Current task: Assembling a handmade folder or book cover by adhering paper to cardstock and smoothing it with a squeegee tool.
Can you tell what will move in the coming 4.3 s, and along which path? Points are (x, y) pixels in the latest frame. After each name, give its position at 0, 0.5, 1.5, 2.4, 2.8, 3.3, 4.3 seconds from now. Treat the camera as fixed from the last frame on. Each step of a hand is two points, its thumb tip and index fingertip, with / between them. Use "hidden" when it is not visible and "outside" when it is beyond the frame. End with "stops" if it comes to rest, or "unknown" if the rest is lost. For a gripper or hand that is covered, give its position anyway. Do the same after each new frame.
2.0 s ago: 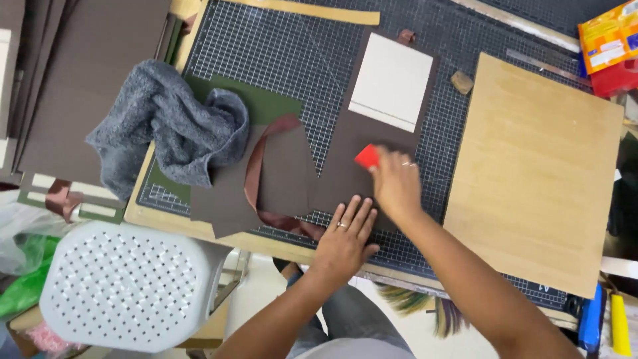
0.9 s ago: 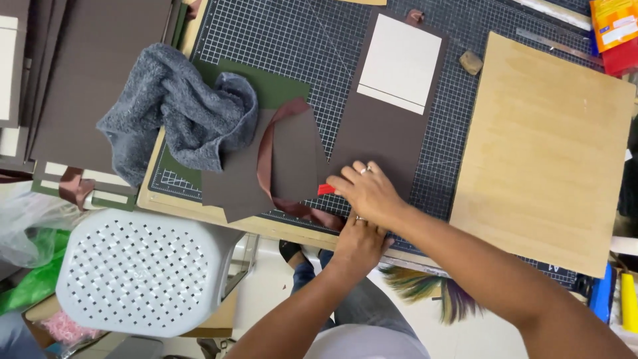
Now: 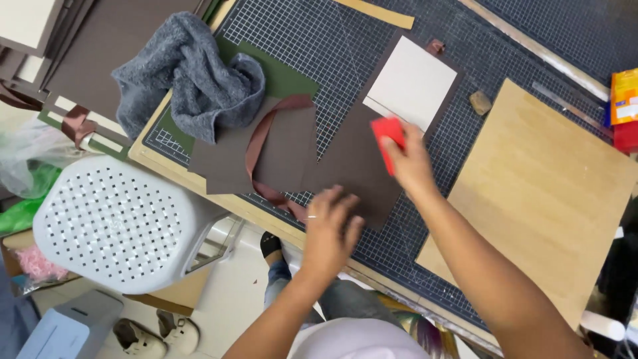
red squeegee: (389, 143) (397, 218) (329, 172) (376, 113) (398, 228) (399, 234) (400, 162)
narrow brown cover with white panel and ribbons: (386, 130) (388, 135) (397, 136) (396, 140) (400, 138) (405, 135) (417, 137)
left hand: (360, 221)/(355, 201) (338, 197)/(308, 172) (371, 238)/(362, 210) (363, 235)/(359, 210) (344, 205)/(327, 169) (379, 198)/(371, 181) (387, 208)/(386, 188)
right hand: (378, 142)/(392, 128) (392, 209)/(404, 200) (343, 175)/(336, 152) (377, 123)/(379, 101) (401, 216)/(416, 201) (401, 221)/(405, 202) (387, 182)/(391, 152)

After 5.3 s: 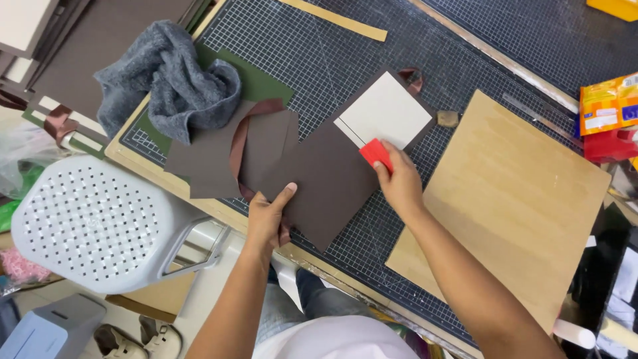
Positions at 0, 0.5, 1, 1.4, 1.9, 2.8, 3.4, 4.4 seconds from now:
red squeegee: (377, 156) (363, 165) (353, 160) (333, 141) (360, 165) (349, 151) (368, 175) (331, 130)
narrow brown cover with white panel and ribbons: (349, 158) (351, 158) (348, 152) (347, 152) (348, 152) (355, 143) (353, 152) (350, 150)
left hand: (297, 184)/(285, 185) (300, 185)/(278, 188) (306, 185)/(281, 187) (300, 186)/(283, 188) (298, 181)/(275, 181) (320, 172)/(312, 162) (311, 177)/(296, 171) (347, 208)/(345, 184)
right hand: (377, 163)/(384, 141) (366, 175)/(371, 161) (357, 169)/(362, 162) (339, 152)/(345, 143) (361, 176)/(370, 172) (352, 160)/(357, 158) (370, 184)/(376, 180) (337, 133)/(334, 122)

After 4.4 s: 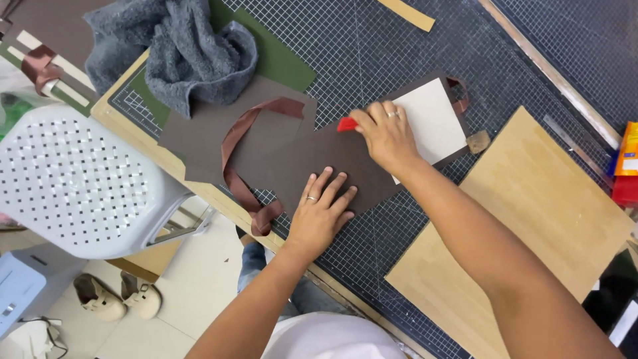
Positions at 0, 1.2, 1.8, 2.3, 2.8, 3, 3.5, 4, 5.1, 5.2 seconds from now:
red squeegee: (348, 125) (388, 196) (375, 180) (352, 117) (350, 111) (349, 114) (389, 193) (381, 195) (317, 224) (352, 189)
left hand: (352, 214)/(354, 188) (352, 214)/(351, 186) (353, 214)/(351, 185) (352, 215)/(350, 187) (351, 215)/(350, 187) (351, 215)/(350, 186) (351, 213)/(350, 185) (351, 212)/(350, 185) (309, 181)/(320, 160) (307, 181)/(319, 161)
right hand: (355, 130)/(353, 116) (397, 191)/(393, 185) (385, 176)/(381, 171) (357, 122)/(357, 110) (358, 110)/(358, 102) (358, 110)/(356, 102) (398, 191)/(389, 188) (393, 187)/(384, 183) (331, 227)/(332, 211) (352, 205)/(357, 192)

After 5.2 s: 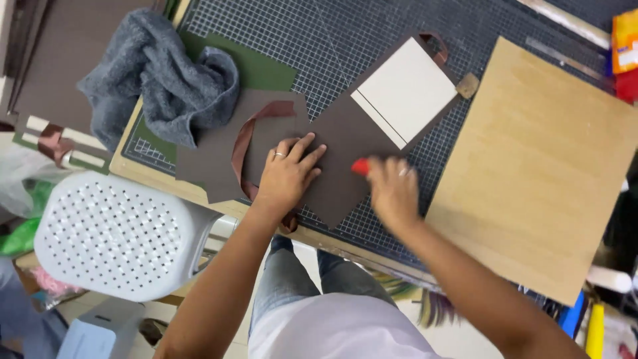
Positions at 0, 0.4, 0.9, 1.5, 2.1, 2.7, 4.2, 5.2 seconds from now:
red squeegee: (362, 167) (384, 166) (344, 198) (366, 176) (329, 232) (325, 244) (342, 231) (314, 178)
narrow brown cover with white panel and ribbons: (369, 130) (369, 130) (368, 136) (366, 137) (367, 137) (364, 140) (364, 128) (356, 118)
left hand: (318, 172)/(324, 150) (329, 185)/(335, 151) (321, 191)/(335, 161) (321, 189)/(333, 159) (319, 190)/(331, 160) (319, 188)/(331, 158) (296, 207)/(331, 168) (306, 183)/(321, 162)
right hand: (367, 182)/(367, 168) (377, 177)/(385, 166) (357, 203)/(355, 181) (371, 195)/(367, 176) (337, 233)/(329, 217) (336, 240)/(323, 229) (339, 228)/(348, 189) (320, 190)/(325, 157)

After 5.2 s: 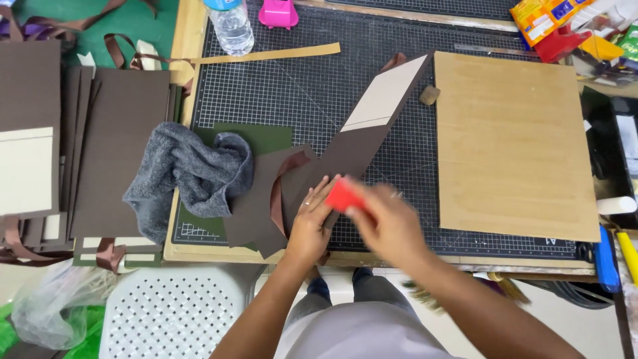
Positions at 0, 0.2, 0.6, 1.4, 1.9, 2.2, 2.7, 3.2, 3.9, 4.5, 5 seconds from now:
red squeegee: (346, 197) (407, 149) (394, 190) (413, 193) (383, 187) (389, 195) (403, 153) (479, 148) (499, 154) (334, 156) (235, 152)
narrow brown cover with white panel and ribbons: (359, 143) (359, 144) (364, 158) (384, 156) (409, 140) (417, 139) (412, 155) (415, 166) (362, 186) (234, 175) (155, 143)
left hand: (338, 207)/(345, 185) (334, 208)/(343, 183) (366, 249)/(359, 205) (350, 195)/(348, 182) (387, 203)/(386, 190) (390, 207)/(392, 197) (387, 199)/(379, 178) (366, 199)/(367, 201) (256, 200)/(270, 186) (68, 104)/(53, 71) (85, 156)/(84, 140)
right hand: (354, 205)/(349, 178) (401, 154)/(409, 134) (383, 171)/(381, 184) (408, 179)/(403, 182) (387, 195)/(394, 148) (398, 201)/(402, 156) (406, 166)/(414, 130) (485, 143)/(488, 123) (484, 126)/(478, 94) (297, 162)/(311, 160) (194, 143)/(180, 134)

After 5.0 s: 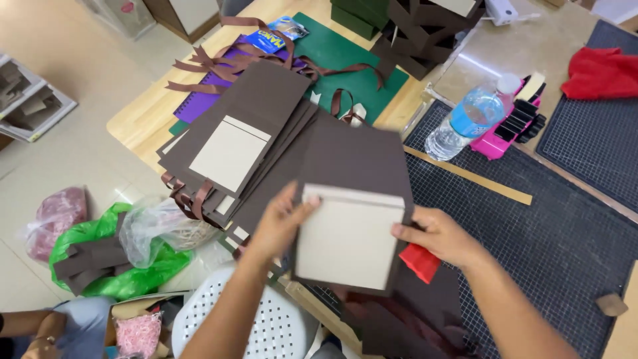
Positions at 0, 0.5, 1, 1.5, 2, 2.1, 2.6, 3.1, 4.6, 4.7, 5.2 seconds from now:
red squeegee: (421, 261) (436, 285) (468, 299) (488, 312) (516, 327) (514, 326) hidden hidden (514, 335) stops
narrow brown cover with white panel and ribbons: (352, 204) (203, 71) (241, 115) (241, 115) hidden hidden hidden hidden hidden hidden hidden
large brown cover with three white boards and ribbons: (289, 165) (289, 165) (289, 165) (299, 171) (335, 111) (351, 122) outside outside outside outside outside
left hand: (319, 199)/(314, 178) (215, 70)/(238, 29) (336, 185)/(320, 157) (314, 178)/(328, 157) (328, 100)/(349, 82) (369, 102)/(395, 82) outside outside outside outside outside
right hand: (391, 231)/(379, 213) (424, 255)/(417, 237) (473, 274)/(474, 261) (504, 299)/(511, 291) (518, 331)/(533, 323) (520, 332)/(535, 322) outside outside outside outside outside

